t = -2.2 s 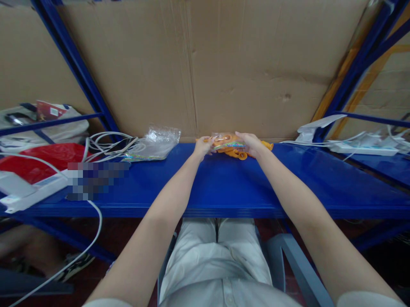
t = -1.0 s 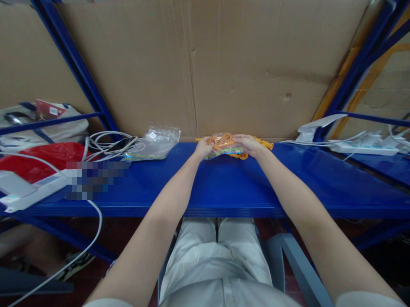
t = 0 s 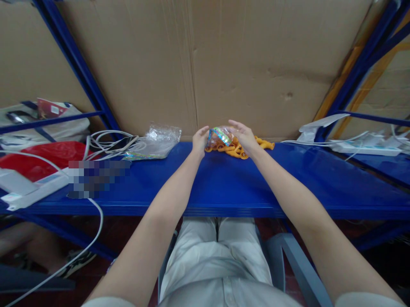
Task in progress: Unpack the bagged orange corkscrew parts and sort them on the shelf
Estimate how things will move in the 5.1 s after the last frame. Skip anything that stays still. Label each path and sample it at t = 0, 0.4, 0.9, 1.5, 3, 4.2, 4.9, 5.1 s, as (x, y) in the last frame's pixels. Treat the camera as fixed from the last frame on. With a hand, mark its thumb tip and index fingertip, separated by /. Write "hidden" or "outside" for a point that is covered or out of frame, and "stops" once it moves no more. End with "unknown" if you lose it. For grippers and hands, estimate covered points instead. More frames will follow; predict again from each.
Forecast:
clear plastic bag with colorful strip: (221, 137) (223, 135) (221, 141) (229, 127) (234, 126) (227, 142) (227, 135) (227, 133)
left hand: (211, 131)/(208, 125) (208, 127)/(208, 122) (217, 136)/(211, 134) (209, 123)/(209, 120) (218, 127)/(223, 129) (212, 133)/(213, 129) (208, 124)/(208, 133) (206, 121)/(206, 133)
right hand: (225, 127)/(225, 120) (238, 118)/(230, 122) (226, 138)/(223, 133) (239, 120)/(239, 124) (247, 112)/(246, 114) (241, 130)/(244, 129) (240, 121)/(243, 128) (241, 120)/(244, 126)

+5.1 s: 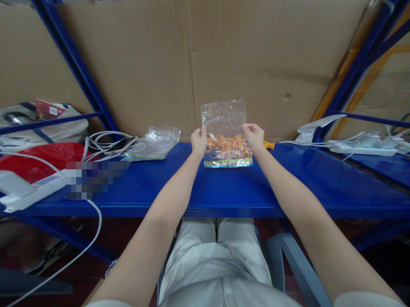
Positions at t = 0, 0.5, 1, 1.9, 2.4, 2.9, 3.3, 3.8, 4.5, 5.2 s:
clear plastic bag with colorful strip: (226, 134) (231, 127) (223, 126) (224, 126) (227, 123) (226, 130) (227, 129) (224, 144) (222, 143) (225, 146)
left hand: (205, 122)/(205, 134) (210, 129)/(207, 136) (207, 126)/(201, 135) (207, 122)/(211, 130) (209, 129)/(211, 137) (207, 127)/(205, 134) (206, 130)/(205, 136) (204, 131)/(203, 137) (202, 135)/(201, 135) (214, 135)/(204, 139)
right hand: (240, 121)/(242, 127) (248, 119)/(249, 126) (238, 127)/(238, 133) (239, 124)/(237, 126) (242, 122)/(241, 124) (241, 122)/(241, 128) (243, 125)/(246, 130) (235, 126)/(240, 134) (234, 129)/(238, 135) (238, 131)/(237, 135)

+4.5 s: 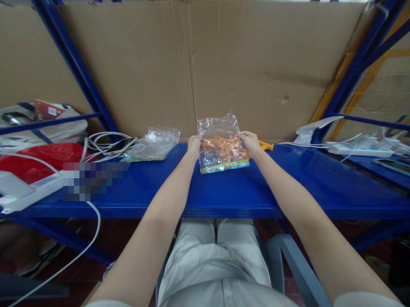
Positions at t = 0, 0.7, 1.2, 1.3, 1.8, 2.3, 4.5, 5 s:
clear plastic bag with colorful strip: (222, 144) (225, 147) (223, 147) (223, 147) (223, 147) (245, 129) hidden (157, 141)
left hand: (202, 136)/(200, 136) (213, 136)/(203, 140) (208, 135)/(199, 139) (206, 135)/(200, 138) (204, 137)/(197, 138) (240, 158)/(237, 137) unknown
right hand: (233, 130)/(237, 137) (237, 132)/(236, 136) (233, 131)/(234, 137) (233, 132)/(235, 137) (233, 131)/(236, 136) (258, 127)/(260, 130) (230, 148)/(226, 142) (229, 146)/(232, 146)

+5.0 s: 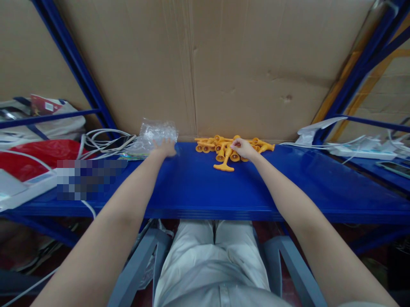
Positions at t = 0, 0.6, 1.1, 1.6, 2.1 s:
orange corkscrew sleeve: (236, 144) (229, 132) (227, 141) (229, 140) (255, 129)
left hand: (178, 149)/(176, 142) (217, 138)/(220, 142) (219, 149)/(221, 153) (228, 166)/(223, 164) (224, 164)/(218, 167)
right hand: (229, 145)/(232, 145) (232, 125)/(236, 130) (228, 136)/(234, 139) (229, 134)/(236, 138) (256, 127)/(262, 125)

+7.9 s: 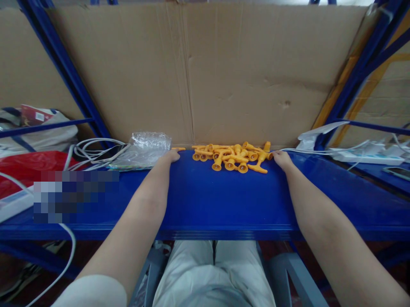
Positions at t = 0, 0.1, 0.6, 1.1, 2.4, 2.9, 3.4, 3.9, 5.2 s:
orange corkscrew T-handle: hidden hidden hidden hidden (218, 134) (201, 143) (199, 144) (198, 145) (199, 149)
orange corkscrew sleeve: (270, 156) (271, 156) (270, 156) (269, 155) (236, 134) (223, 146) (222, 145) (219, 146) (218, 148)
right hand: (273, 154)/(268, 154) (273, 154)/(268, 154) (273, 154)/(268, 154) (266, 152)/(266, 154) (233, 135)/(239, 132) (223, 150)/(221, 145) (227, 148)/(219, 143) (224, 149)/(216, 142) (225, 148)/(216, 147)

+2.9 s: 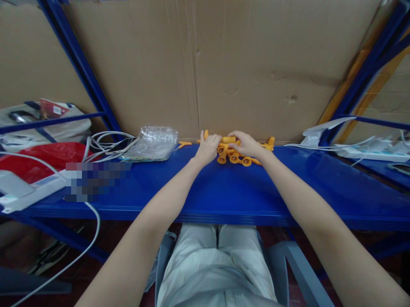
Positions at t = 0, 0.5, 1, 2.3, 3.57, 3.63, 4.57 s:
orange corkscrew T-handle: (207, 136) (205, 137) (204, 138) (206, 142) (209, 149) (207, 148) (196, 145)
orange corkscrew sleeve: (229, 140) (227, 139) (225, 140) (224, 142) (248, 129) (254, 128) hidden
left hand: (214, 144)/(222, 141) (216, 143)/(219, 144) (215, 139)/(215, 145) (216, 142)/(217, 147) (216, 139)/(216, 147) (213, 136)/(213, 144) (197, 143)/(201, 142)
right hand: (228, 144)/(227, 139) (232, 142)/(225, 137) (229, 142)/(222, 136) (231, 142)/(222, 141) (251, 131)/(245, 125) (256, 130)/(252, 123) unknown

